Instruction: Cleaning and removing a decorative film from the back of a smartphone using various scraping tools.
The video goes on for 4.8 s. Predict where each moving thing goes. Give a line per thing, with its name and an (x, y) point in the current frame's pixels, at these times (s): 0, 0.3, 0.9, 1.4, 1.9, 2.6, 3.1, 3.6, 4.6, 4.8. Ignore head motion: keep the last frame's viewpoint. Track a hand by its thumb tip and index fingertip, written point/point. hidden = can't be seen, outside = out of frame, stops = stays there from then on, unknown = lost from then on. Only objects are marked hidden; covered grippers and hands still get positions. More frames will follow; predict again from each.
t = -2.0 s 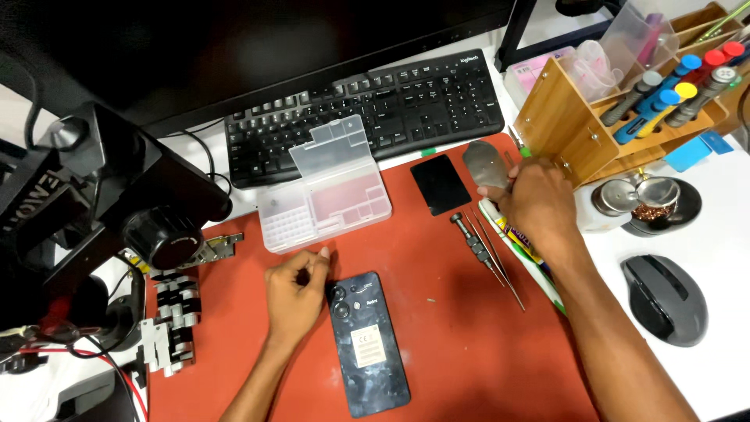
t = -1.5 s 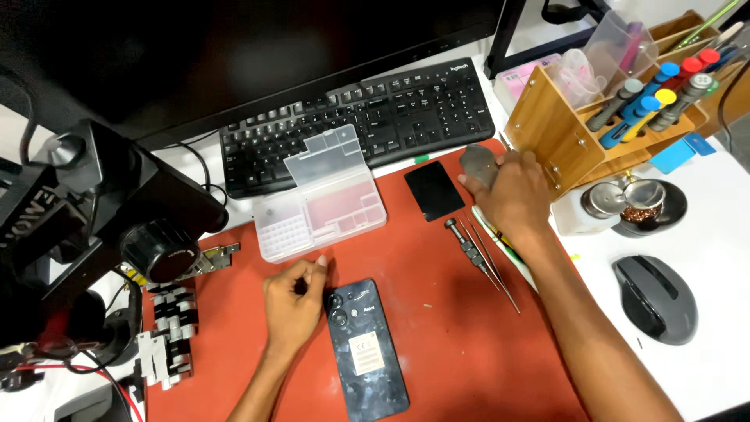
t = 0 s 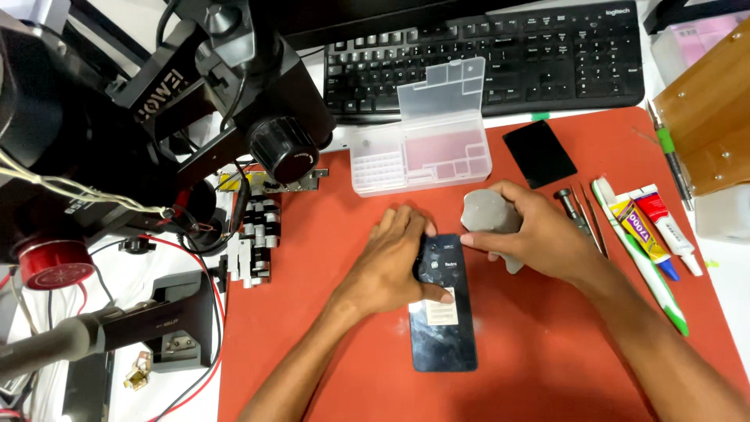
black Redmi smartphone: (441, 302) (441, 303) (443, 305) (434, 275) (433, 256) (393, 229) (397, 226) stops
thin metal pry tool: (496, 225) (475, 240) (464, 250) (482, 231) (504, 209) (472, 250) (466, 248) stops
left hand: (444, 302)/(434, 248) (435, 312)/(429, 230) (426, 341)/(424, 244) (429, 297)/(424, 193) (448, 260)/(449, 220) (416, 235)/(406, 201) (419, 230)/(401, 204) (420, 229)/(400, 205) (425, 233)/(407, 213) (427, 233)/(409, 213)
right hand: (470, 244)/(471, 217) (448, 275)/(462, 225) (445, 297)/(445, 234) (449, 273)/(469, 223) (459, 241)/(499, 204) (449, 248)/(434, 238) (443, 244)/(443, 253) (444, 243)/(470, 270) (444, 244)/(447, 244) (443, 244)/(450, 252)

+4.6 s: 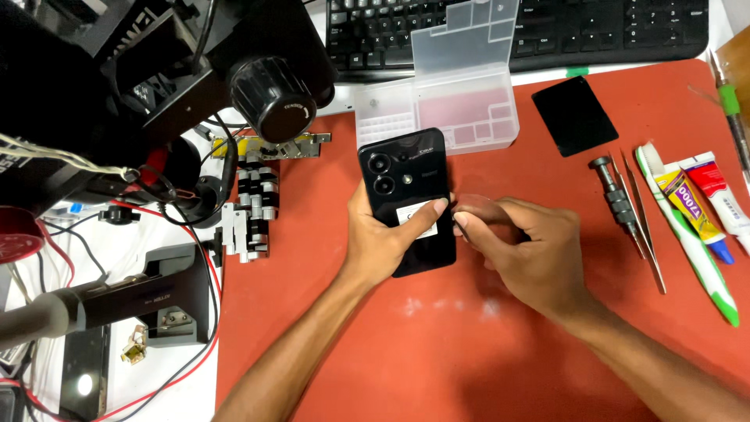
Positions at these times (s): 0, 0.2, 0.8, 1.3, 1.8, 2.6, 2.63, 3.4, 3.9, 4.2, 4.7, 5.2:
black Redmi smartphone: (410, 202) (411, 202) (417, 206) (410, 204) (412, 203) (415, 207) (416, 207) (418, 211) (422, 213) (422, 216) (424, 217) (417, 207)
thin metal pry tool: (489, 222) (489, 223) (489, 224) (491, 222) (489, 226) (489, 230) (489, 231) (489, 244) (491, 249) (491, 253) (492, 255) (487, 234)
left hand: (442, 203)/(422, 180) (444, 203)/(424, 180) (444, 207)/(430, 194) (440, 206)/(420, 187) (440, 204)/(417, 187) (440, 211)/(420, 176) (440, 211)/(420, 177) (440, 213)/(424, 178) (443, 215)/(430, 182) (445, 221)/(435, 187) (448, 222)/(438, 189) (441, 208)/(424, 181)
right hand: (464, 216)/(467, 217) (463, 216)/(470, 226) (470, 216)/(473, 219) (466, 219)/(469, 219) (463, 218)/(464, 226) (464, 223)/(458, 215) (463, 223)/(458, 216) (459, 233)/(455, 222) (458, 234)/(455, 233) (455, 242)/(453, 239) (449, 242)/(451, 243) (455, 222)/(458, 230)

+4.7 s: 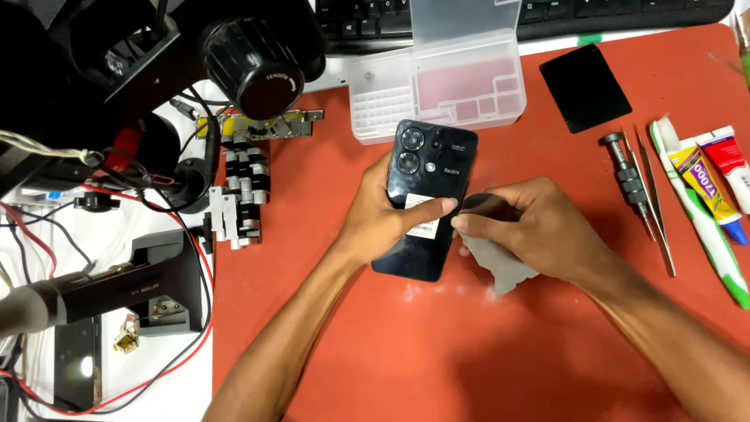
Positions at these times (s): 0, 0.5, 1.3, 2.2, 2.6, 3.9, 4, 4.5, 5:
black Redmi smartphone: (424, 200) (416, 189) (421, 192) (426, 197) (414, 187) (415, 190) stops
thin metal pry tool: (496, 239) (490, 218) (490, 227) (493, 237) (489, 217) (486, 223) stops
left hand: (449, 205)/(438, 170) (441, 190)/(423, 161) (444, 193)/(426, 163) (448, 198)/(433, 164) (438, 179)/(417, 158) (441, 180)/(418, 163) (441, 186)/(422, 163) (440, 191)/(423, 163) (436, 193)/(426, 162)
right hand: (450, 226)/(452, 227) (456, 205)/(459, 214) (461, 211)/(469, 227) (458, 221)/(473, 234) (461, 199)/(461, 216) (456, 204)/(473, 226) (458, 208)/(467, 227) (460, 212)/(461, 222) (472, 215)/(471, 218)

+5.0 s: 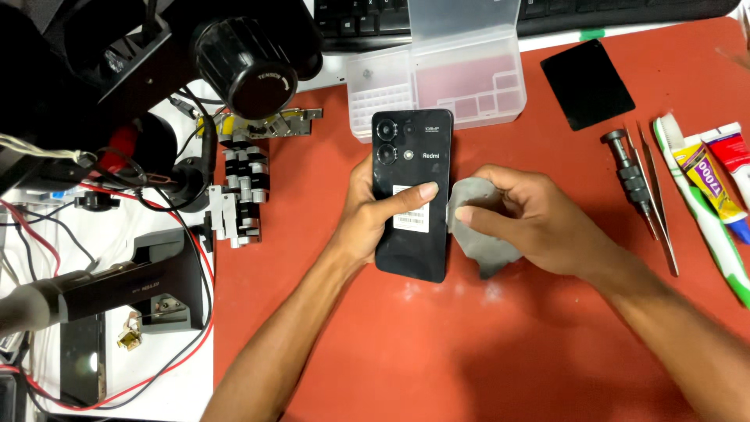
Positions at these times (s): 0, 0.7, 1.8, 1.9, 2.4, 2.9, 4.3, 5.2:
black Redmi smartphone: (412, 195) (418, 188) (412, 189) (412, 189) (411, 189) (406, 185) (401, 178) (399, 181)
thin metal pry tool: (484, 225) (502, 227) (570, 178) (567, 181) (562, 177) stops
black plastic card: (587, 84) (587, 84) (587, 84) (587, 84) (585, 83) (597, 51) (509, 164) (509, 181)
left hand: (434, 191)/(423, 161) (442, 183)/(422, 157) (439, 187)/(421, 159) (439, 186)/(420, 159) (446, 185)/(424, 156) (433, 179)/(414, 155) (435, 169)/(408, 151) (422, 176)/(395, 161)
right hand: (471, 214)/(470, 216) (481, 204)/(489, 218) (547, 174)/(567, 138) (546, 175)/(574, 143) (568, 88)/(626, 65) (566, 92)/(611, 48) (450, 193)/(465, 187) (459, 193)/(469, 194)

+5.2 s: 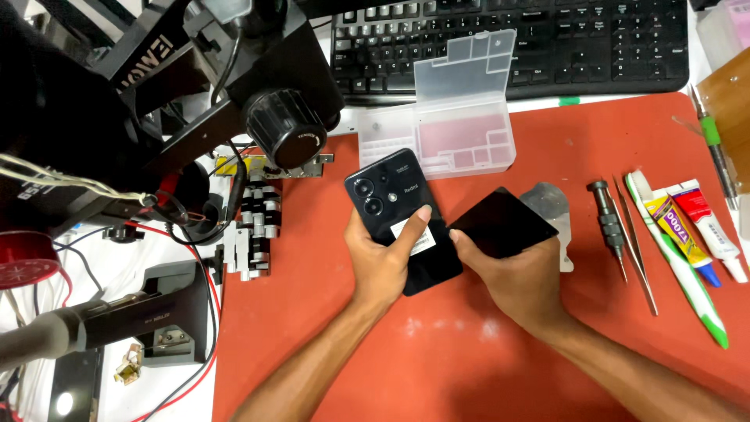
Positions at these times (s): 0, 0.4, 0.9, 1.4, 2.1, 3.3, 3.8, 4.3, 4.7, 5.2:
black plastic card: (503, 225) (500, 231) (502, 234) (501, 239) (502, 235) (502, 232) (497, 242) (502, 225) (501, 225) (510, 225)
right hand: (458, 234)/(467, 236) (454, 232)/(462, 236) (456, 228)/(466, 234) stops

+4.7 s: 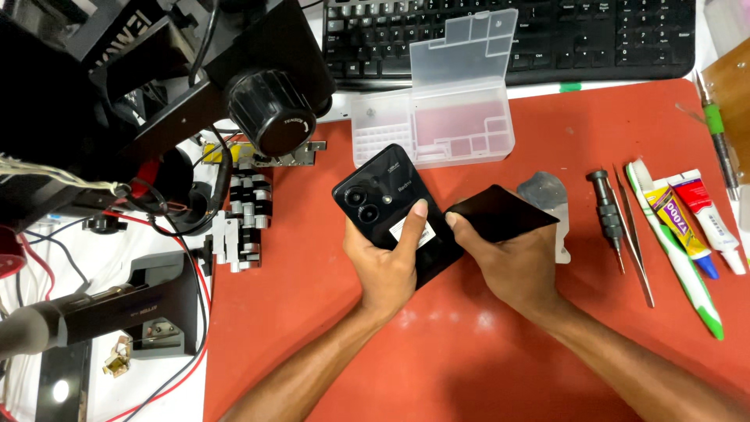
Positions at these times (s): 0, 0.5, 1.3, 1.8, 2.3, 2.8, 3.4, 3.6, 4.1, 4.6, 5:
black Redmi smartphone: (400, 216) (398, 213) (411, 226) (402, 214) (405, 217) (404, 220) (405, 222) stops
black plastic card: (500, 216) (510, 216) (516, 237) (522, 230) (520, 238) (513, 246) (510, 251) (508, 250) (507, 248) (512, 233) (511, 233)
left hand: (425, 206)/(397, 198) (420, 208)/(391, 196) (432, 216)/(402, 177) (418, 207)/(378, 178) (429, 207)/(383, 199) (429, 210)/(380, 201) (432, 213)/(384, 206) stops
right hand: (447, 214)/(457, 215) (451, 213)/(457, 218) (453, 252)/(460, 238) (466, 239)/(474, 238) (463, 223)/(468, 232) (460, 223)/(471, 228) (457, 226)/(476, 240) (458, 225)/(477, 240) (455, 229)/(478, 241) (461, 223)/(466, 224) (460, 224)/(467, 225)

